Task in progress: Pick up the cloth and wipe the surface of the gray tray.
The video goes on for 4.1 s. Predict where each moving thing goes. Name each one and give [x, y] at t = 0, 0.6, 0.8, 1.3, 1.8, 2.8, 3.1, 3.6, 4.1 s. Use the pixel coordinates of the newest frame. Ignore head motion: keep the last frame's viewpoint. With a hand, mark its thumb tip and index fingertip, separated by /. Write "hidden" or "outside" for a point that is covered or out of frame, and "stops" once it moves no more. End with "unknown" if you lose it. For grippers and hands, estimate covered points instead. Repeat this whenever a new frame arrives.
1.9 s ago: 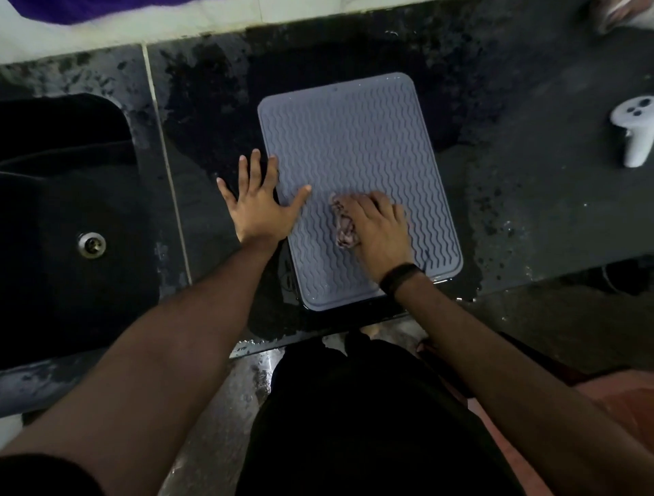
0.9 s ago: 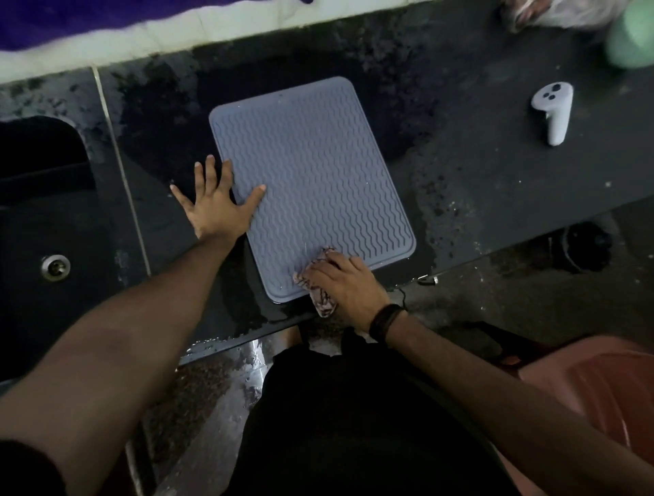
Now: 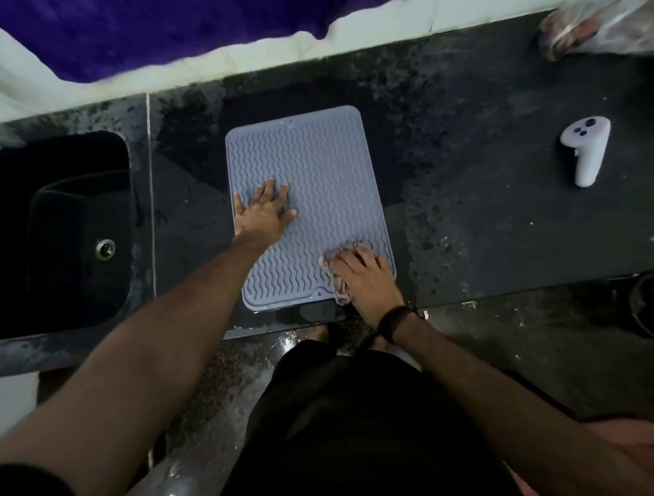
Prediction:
pink checkered cloth: [342, 273] [321, 251] [341, 295] [323, 278] [349, 213] [372, 258] [346, 190] [360, 229] [319, 174]
left hand: [292, 209]/[283, 183] [291, 209]/[283, 183] [290, 209]/[284, 185] [300, 212]/[283, 183] [318, 219]/[283, 184] [317, 221]/[280, 181] [316, 220]/[289, 152] [316, 221]/[288, 153] [318, 218]/[280, 150]
right hand: [354, 283]/[338, 261] [326, 267]/[317, 242] [352, 302]/[334, 283] [333, 286]/[321, 271] [362, 217]/[353, 199] [382, 262]/[369, 247] [359, 201]/[346, 178] [367, 243]/[356, 219] [325, 177]/[316, 158]

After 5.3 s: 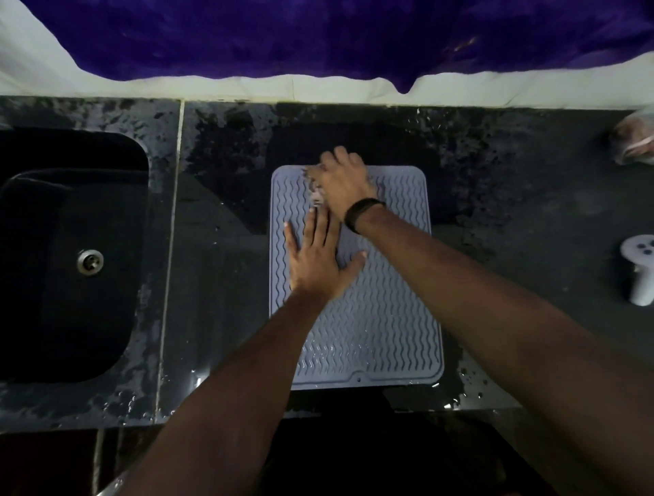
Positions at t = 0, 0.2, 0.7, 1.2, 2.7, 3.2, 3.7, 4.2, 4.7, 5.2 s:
pink checkered cloth: [321, 186] [386, 186] [371, 189] [407, 252] [412, 333] [365, 319] [364, 345] [365, 384] [356, 388] [393, 335]
right hand: [324, 182]/[313, 169] [392, 183]/[388, 171] [381, 190]/[372, 171] [414, 272]/[410, 241] [422, 345]/[414, 312] [372, 336]/[365, 303] [372, 359]/[365, 325] [375, 390]/[361, 367] [365, 394]/[350, 376] [406, 342]/[398, 322]

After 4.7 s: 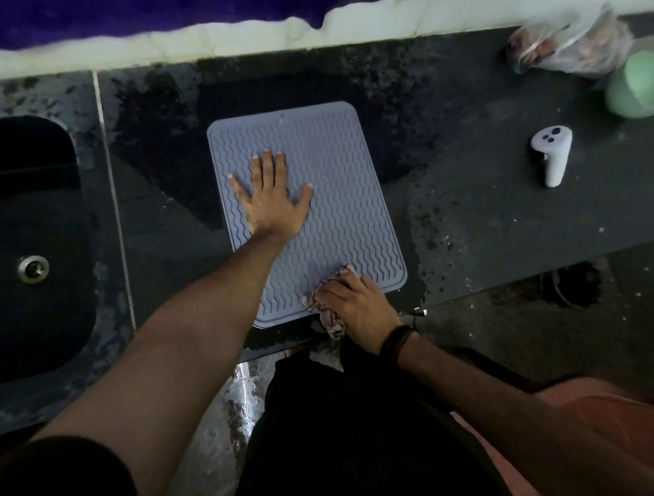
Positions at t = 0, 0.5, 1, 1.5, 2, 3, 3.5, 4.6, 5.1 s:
pink checkered cloth: [331, 305] [354, 253] [352, 206] [376, 252] [333, 291] [249, 189] [266, 232] [238, 136] [242, 114]
left hand: [306, 185]/[275, 156] [307, 184]/[276, 157] [323, 199]/[296, 172] [312, 205]/[280, 167] [279, 249]/[245, 197] [238, 230]/[223, 198] [234, 231]/[220, 202] [233, 228]/[220, 201] [232, 226]/[212, 197]
right hand: [340, 308]/[324, 297] [367, 255]/[357, 241] [364, 209]/[358, 193] [390, 259]/[379, 240] [338, 290]/[322, 277] [263, 205]/[246, 175] [278, 236]/[261, 217] [245, 133]/[233, 110] [241, 110]/[243, 95]

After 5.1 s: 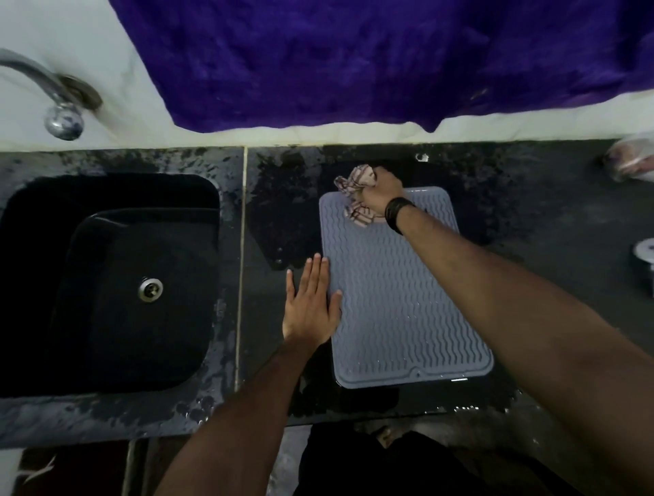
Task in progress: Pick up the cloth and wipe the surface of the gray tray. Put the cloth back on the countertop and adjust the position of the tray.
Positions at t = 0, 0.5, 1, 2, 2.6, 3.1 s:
gray ribbed silicone tray: [399, 283] [397, 283] [398, 284] [398, 296] [318, 309] [312, 310]
pink checkered cloth: [360, 194] [268, 155] [284, 174] stops
left hand: [336, 288]/[320, 259] [336, 288]/[320, 260] [338, 289]/[319, 261] [326, 275]/[328, 279] [245, 296]/[242, 304] [271, 316]/[261, 285]
right hand: [362, 192]/[364, 180] [290, 167]/[268, 139] [398, 204]/[413, 186] [462, 263]/[449, 246] [380, 281]/[379, 265] [337, 316]/[345, 282]

